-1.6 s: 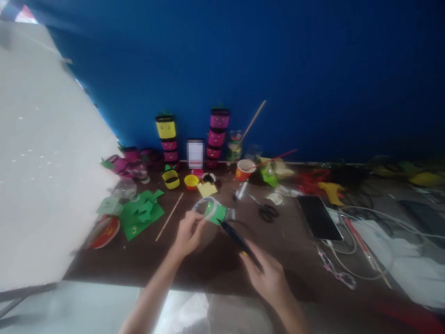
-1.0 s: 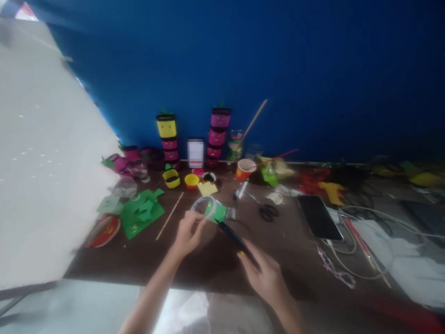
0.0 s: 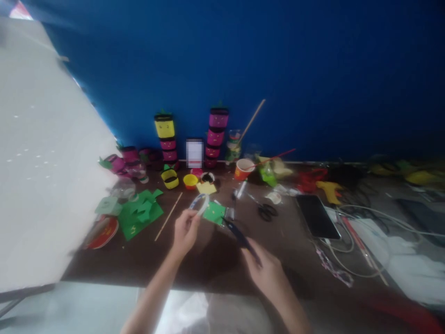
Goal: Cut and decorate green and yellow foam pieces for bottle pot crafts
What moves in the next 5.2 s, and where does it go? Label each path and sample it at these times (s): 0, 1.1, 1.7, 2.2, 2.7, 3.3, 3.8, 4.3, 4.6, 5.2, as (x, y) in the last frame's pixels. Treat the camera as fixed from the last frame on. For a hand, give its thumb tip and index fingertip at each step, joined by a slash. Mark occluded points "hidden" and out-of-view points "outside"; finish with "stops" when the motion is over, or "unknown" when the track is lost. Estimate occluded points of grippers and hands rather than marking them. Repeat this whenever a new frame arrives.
thin roll of tape: (199, 207) (208, 213) (209, 214) (211, 214) (188, 208) stops
black and yellow utility knife: (241, 238) (247, 212) stops
left hand: (198, 217)/(200, 219) (209, 223)/(211, 222) (210, 226)/(212, 226) (210, 225)/(212, 227) (196, 213)/(198, 210) (212, 210)/(212, 211) (213, 211)/(213, 212) (212, 207)/(211, 209) (215, 209)/(211, 207) (218, 213)/(212, 208)
right hand: (247, 251)/(245, 238) (220, 217)/(217, 216) (221, 219)/(218, 220) (225, 216)/(222, 218) (236, 214)/(233, 213) (238, 216)/(235, 216) (231, 212)/(229, 211) (230, 213)/(228, 212) (223, 207)/(222, 207) (219, 210)/(218, 211)

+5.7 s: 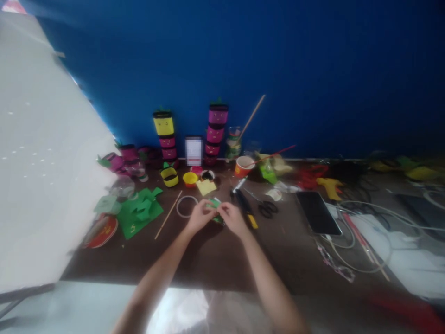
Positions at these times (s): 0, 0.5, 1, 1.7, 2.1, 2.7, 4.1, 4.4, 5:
thin roll of tape: (187, 207) (187, 207) (187, 207) (187, 207) (186, 205) (211, 205) stops
left hand: (218, 211)/(212, 207) (217, 211)/(212, 207) (215, 209)/(211, 206) (214, 211)/(216, 212) (201, 208)/(201, 202) (209, 211)/(210, 209) (215, 218)/(220, 211) stops
right hand: (218, 208)/(218, 210) (218, 209)/(218, 210) (226, 203)/(226, 203) (230, 203)/(230, 202) (230, 204)/(229, 203) (222, 209)/(220, 202) (223, 210)/(220, 210) stops

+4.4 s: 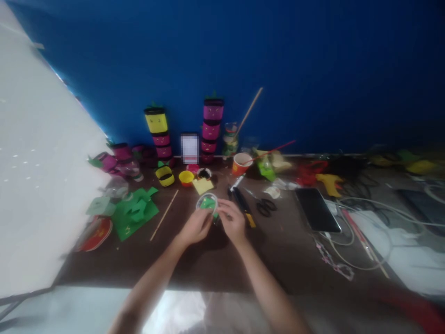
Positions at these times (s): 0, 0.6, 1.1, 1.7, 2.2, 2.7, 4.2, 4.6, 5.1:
thin roll of tape: (207, 205) (207, 207) (209, 207) (206, 208) (204, 205) (196, 198) (189, 194) stops
black and yellow utility knife: (244, 207) (244, 207) (244, 207) (244, 207) (240, 200) (231, 199) (218, 212) stops
left hand: (211, 218)/(215, 212) (210, 219)/(215, 214) (211, 218)/(215, 213) (211, 216)/(212, 215) (205, 210)/(207, 209) (195, 203)/(197, 201) stops
right hand: (219, 210)/(215, 211) (219, 209)/(218, 212) (219, 209)/(218, 211) (219, 212)/(217, 214) (240, 209)/(243, 201) (231, 208)/(229, 195) (220, 219)/(217, 207) stops

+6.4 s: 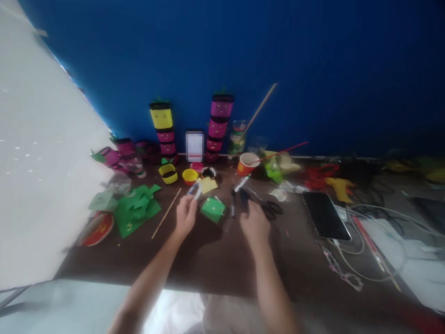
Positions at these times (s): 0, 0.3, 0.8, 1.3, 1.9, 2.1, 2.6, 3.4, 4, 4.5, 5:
thin roll of tape: (193, 194) (206, 204) (211, 206) (210, 206) (184, 200) stops
black and yellow utility knife: (248, 202) (256, 209) stops
left hand: (194, 202)/(195, 199) (208, 211)/(210, 209) (214, 217)/(218, 216) (211, 213)/(214, 212) (218, 211)/(216, 208) (220, 210)/(219, 208) (222, 209)/(220, 211) (222, 209)/(223, 214) stops
right hand: (247, 212)/(245, 199) (233, 209)/(231, 207) (224, 212)/(223, 215) (228, 208)/(226, 210) (235, 204)/(233, 203) (235, 204)/(233, 203) (232, 204)/(230, 203) (224, 208)/(223, 209) (224, 208)/(223, 211) (224, 208)/(225, 209) (224, 210)/(221, 208)

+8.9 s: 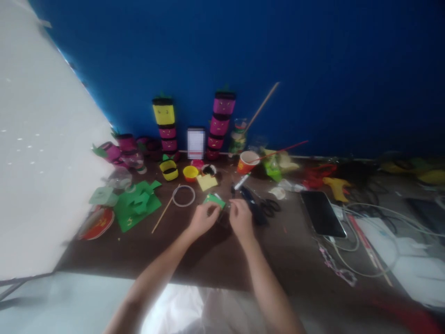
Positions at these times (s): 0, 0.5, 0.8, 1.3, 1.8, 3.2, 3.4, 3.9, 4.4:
right hand: (234, 205)/(227, 201) (225, 208)/(220, 208) stops

